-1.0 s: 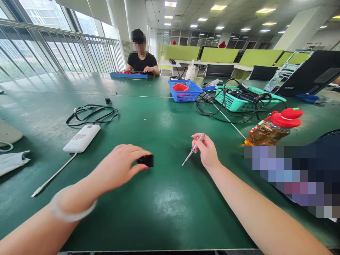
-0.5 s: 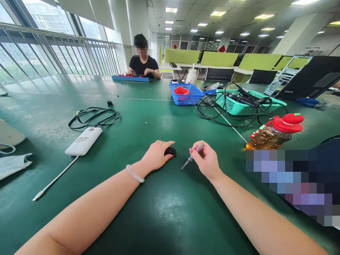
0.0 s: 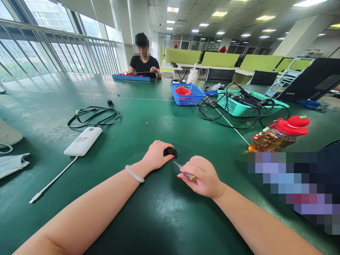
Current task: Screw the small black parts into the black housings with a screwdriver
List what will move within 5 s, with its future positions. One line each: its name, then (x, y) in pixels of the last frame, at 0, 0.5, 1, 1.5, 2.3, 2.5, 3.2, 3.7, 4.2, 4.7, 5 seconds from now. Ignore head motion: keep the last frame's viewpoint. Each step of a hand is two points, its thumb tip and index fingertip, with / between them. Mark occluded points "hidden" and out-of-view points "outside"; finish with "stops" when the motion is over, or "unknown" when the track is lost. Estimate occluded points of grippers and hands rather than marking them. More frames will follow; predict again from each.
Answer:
right hand: (180, 174)/(181, 173) (181, 168)/(181, 168) (179, 167)/(180, 169) (182, 166)/(180, 168) (181, 167)/(179, 170) (178, 172)/(179, 174) stops

